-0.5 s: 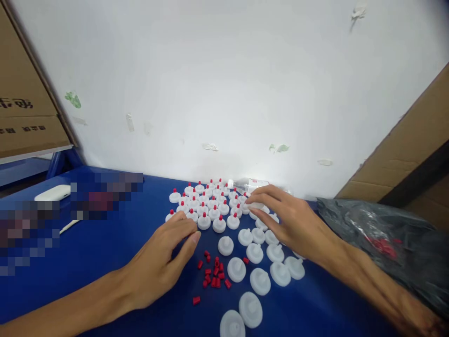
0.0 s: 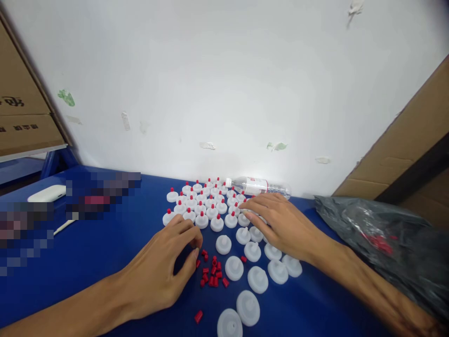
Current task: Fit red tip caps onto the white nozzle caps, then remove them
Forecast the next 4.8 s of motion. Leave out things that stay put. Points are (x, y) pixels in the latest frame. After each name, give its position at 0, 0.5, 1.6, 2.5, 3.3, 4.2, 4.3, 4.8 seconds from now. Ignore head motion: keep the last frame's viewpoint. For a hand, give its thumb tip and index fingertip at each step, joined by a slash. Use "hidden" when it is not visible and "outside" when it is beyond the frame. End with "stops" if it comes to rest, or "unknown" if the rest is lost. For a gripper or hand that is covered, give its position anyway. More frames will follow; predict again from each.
white nozzle cap: hidden hidden hidden (242, 208) (209, 265) (266, 178) (275, 181) hidden
left hand: (199, 247)/(197, 256) (196, 235)/(198, 248) (198, 240)/(203, 254) (197, 243)/(202, 244) (193, 231)/(187, 249) (180, 230)/(186, 250) unknown
right hand: (246, 215)/(238, 211) (239, 210)/(235, 200) (232, 206)/(233, 214) (237, 210)/(235, 209) (202, 284)/(212, 265) (262, 184)/(253, 177) (269, 182)/(265, 180) (252, 207)/(256, 204)

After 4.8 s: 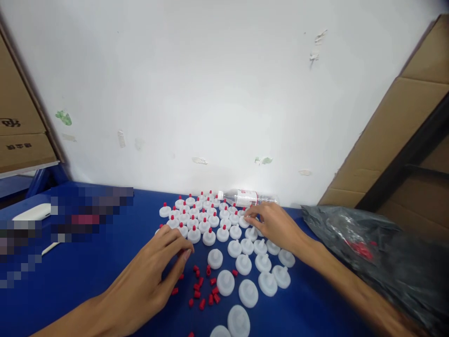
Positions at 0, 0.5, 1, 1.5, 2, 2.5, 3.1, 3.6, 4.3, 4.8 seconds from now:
white nozzle cap: hidden hidden (257, 211) (204, 297) (255, 210) hidden hidden hidden hidden hidden
white nozzle cap: hidden hidden hidden hidden hidden hidden (258, 204) (220, 280) (252, 207) hidden
left hand: (188, 251)/(194, 258) (187, 252)/(195, 253) (188, 256)/(195, 257) (191, 280)/(191, 296) unknown
right hand: (244, 220)/(247, 216) (249, 215)/(250, 210) (248, 212)/(248, 210) (196, 302)/(195, 302) (247, 212)/(245, 211) (248, 219)/(247, 211) (248, 206)/(250, 203) (199, 287)/(198, 297) (252, 210)/(249, 206) (249, 221)/(252, 216)

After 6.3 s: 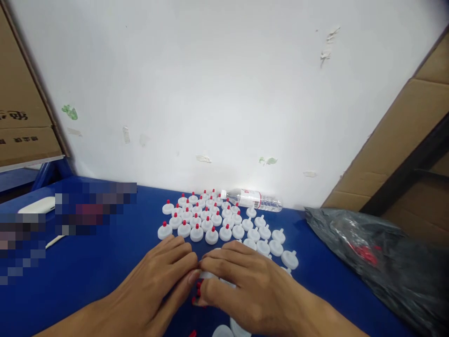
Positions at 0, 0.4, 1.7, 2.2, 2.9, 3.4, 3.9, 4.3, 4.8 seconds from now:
white nozzle cap: (208, 276) (230, 222) hidden hidden hidden hidden hidden hidden hidden
white nozzle cap: hidden hidden hidden (223, 238) (245, 215) hidden hidden hidden hidden
white nozzle cap: hidden hidden hidden hidden hidden hidden hidden (245, 201) (203, 255)
left hand: (196, 272)/(198, 284) (177, 256)/(176, 270) (193, 253)/(199, 259) (195, 254)/(201, 250) (183, 242)/(175, 261) (188, 247)/(191, 250) (189, 245)/(190, 250) (189, 247)/(192, 255) (190, 251)/(194, 265)
right hand: (203, 285)/(207, 300) (237, 230)/(233, 234) (242, 222)/(233, 221) (229, 248)/(219, 243) (240, 220)/(232, 214) (243, 220)/(232, 220) (236, 215)/(241, 215) (234, 204)/(239, 199) (194, 268)/(192, 257)

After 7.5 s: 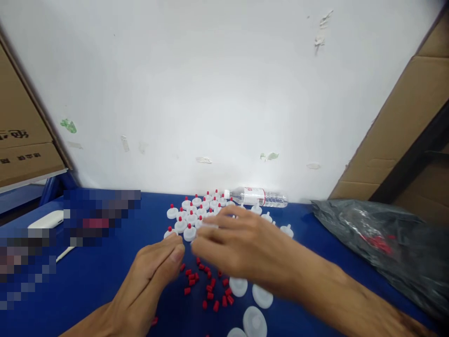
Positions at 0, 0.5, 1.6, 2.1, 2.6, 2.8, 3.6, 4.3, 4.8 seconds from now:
left hand: (177, 246)/(166, 280) (193, 244)/(194, 255) (194, 251)/(199, 257) (192, 246)/(191, 261) (192, 245)/(192, 260) (188, 241)/(195, 238) (183, 242)/(183, 261) (190, 243)/(186, 255) (190, 245)/(197, 247)
right hand: (215, 234)/(206, 248) (228, 218)/(227, 210) (231, 218)/(229, 208) (231, 210)/(228, 202) (226, 213)/(221, 208) (223, 210)/(223, 203) (198, 242)/(193, 255) (232, 214)/(227, 204) (231, 222)/(231, 217)

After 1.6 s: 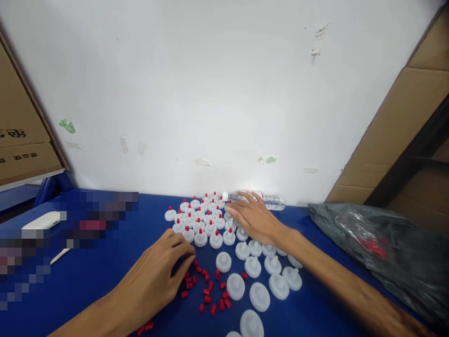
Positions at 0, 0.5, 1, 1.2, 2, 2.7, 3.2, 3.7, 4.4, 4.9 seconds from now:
white nozzle cap: (229, 238) (229, 238) (229, 238) (229, 238) (229, 238) (229, 238) (229, 238) (227, 237) (204, 262) (232, 212)
left hand: (192, 253)/(197, 259) (191, 248)/(190, 264) (191, 247)/(190, 262) (187, 243)/(194, 240) (182, 244)/(181, 263) (189, 245)/(184, 258) (189, 248)/(195, 249) (195, 253)/(199, 262) (191, 254)/(195, 270) (182, 235)/(175, 262)
right hand: (230, 220)/(227, 210) (230, 212)/(227, 205) (225, 216)/(220, 210) (223, 212)/(222, 205) (198, 244)/(193, 257) (231, 217)/(226, 206) (230, 224)/(230, 219) (229, 230)/(227, 229) (195, 277)/(200, 263) (225, 219)/(221, 215)

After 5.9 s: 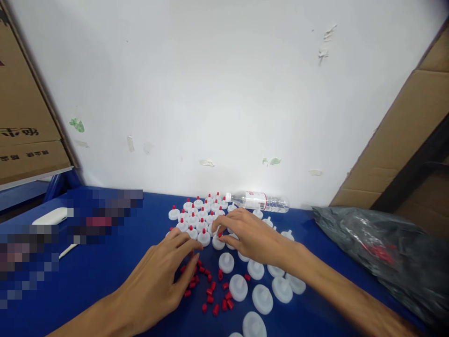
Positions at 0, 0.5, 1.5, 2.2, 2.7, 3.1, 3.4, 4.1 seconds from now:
white nozzle cap: (219, 242) (221, 236) (224, 224) (220, 247) stops
white nozzle cap: hidden hidden hidden hidden (205, 261) (231, 209) hidden hidden
left hand: (195, 252)/(203, 254) (197, 264)/(197, 279) unknown
right hand: (221, 240)/(214, 233) (200, 259)/(183, 264) (220, 233)/(217, 223) (221, 226)/(220, 228) (202, 264)/(196, 260) (225, 214)/(221, 213) (226, 217)/(223, 224) (215, 220)/(223, 222)

